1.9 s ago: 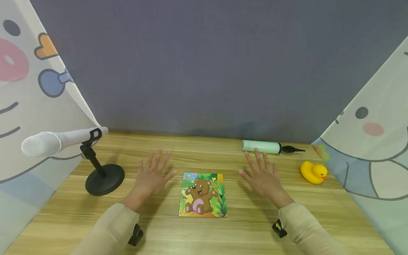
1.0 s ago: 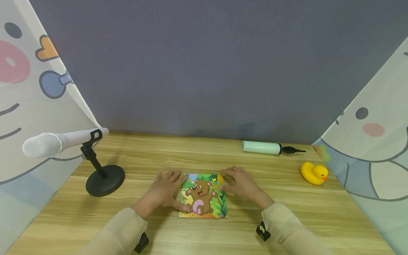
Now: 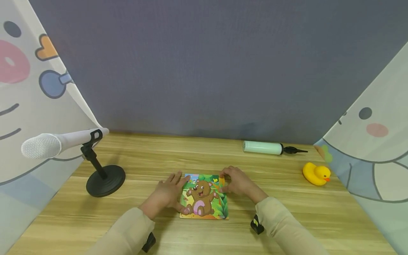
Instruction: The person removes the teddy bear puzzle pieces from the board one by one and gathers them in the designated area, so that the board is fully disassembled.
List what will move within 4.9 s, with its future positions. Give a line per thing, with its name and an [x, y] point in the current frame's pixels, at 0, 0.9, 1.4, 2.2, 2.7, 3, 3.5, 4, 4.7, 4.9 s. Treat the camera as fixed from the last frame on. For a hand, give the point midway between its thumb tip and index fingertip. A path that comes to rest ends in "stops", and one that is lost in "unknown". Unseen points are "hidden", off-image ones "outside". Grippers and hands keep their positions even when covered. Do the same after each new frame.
green puzzle piece with yellow bird: [215, 182] [216, 182] [216, 182] [218, 182] [218, 181] [222, 180] [241, 176] [248, 176] stops
right hand: [219, 189] [218, 187] [219, 187] [220, 188] [221, 187] [225, 183] [244, 179] [252, 179] stops

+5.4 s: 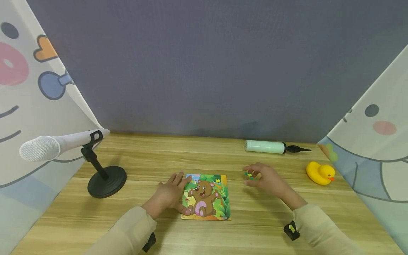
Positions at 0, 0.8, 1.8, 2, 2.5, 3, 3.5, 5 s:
right hand: [245, 179] [221, 199] [221, 204] [221, 206] [220, 206] [221, 201] [224, 198] [224, 200]

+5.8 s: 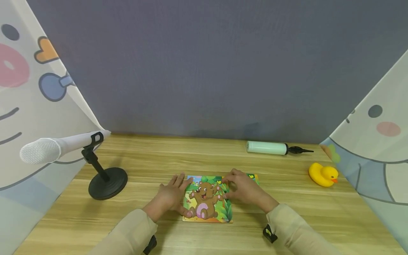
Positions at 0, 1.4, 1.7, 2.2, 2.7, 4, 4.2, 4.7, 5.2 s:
puzzle piece with bear paw: [218, 191] [225, 187] [233, 184] [251, 180] [263, 177] [270, 181] stops
right hand: [222, 194] [229, 191] [236, 188] [255, 185] [268, 181] [274, 184] [265, 185] [240, 197] [227, 209]

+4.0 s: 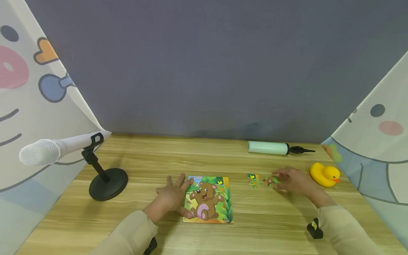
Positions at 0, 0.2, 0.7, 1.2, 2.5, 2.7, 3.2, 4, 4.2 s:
light green leafy puzzle piece: [222, 213] [222, 213] [222, 213] [222, 213] [222, 211] [222, 210] [222, 209] [240, 198] [246, 193]
right hand: [275, 184] [266, 186] [241, 198] [228, 210] [224, 220] [224, 219] [225, 218] [243, 204] [250, 199]

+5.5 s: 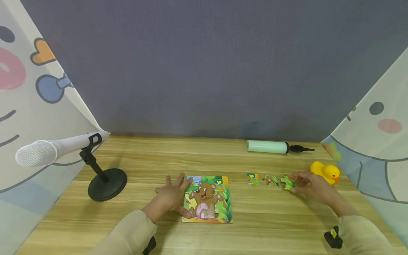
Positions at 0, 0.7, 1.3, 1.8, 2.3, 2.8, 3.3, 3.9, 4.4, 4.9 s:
right hand: [294, 189] [295, 188] [288, 186] [263, 186] [233, 186] [214, 193] [211, 197] stops

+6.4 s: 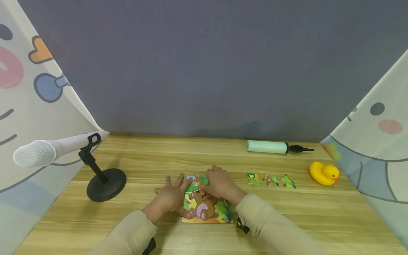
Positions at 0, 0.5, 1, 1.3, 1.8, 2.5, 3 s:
puzzle piece with top of bear head: [205, 181] [207, 184] [210, 184] [217, 184] [238, 187] [257, 196] [258, 197]
right hand: [205, 189] [207, 193] [209, 190] [218, 189] [241, 191] [261, 201] [261, 203]

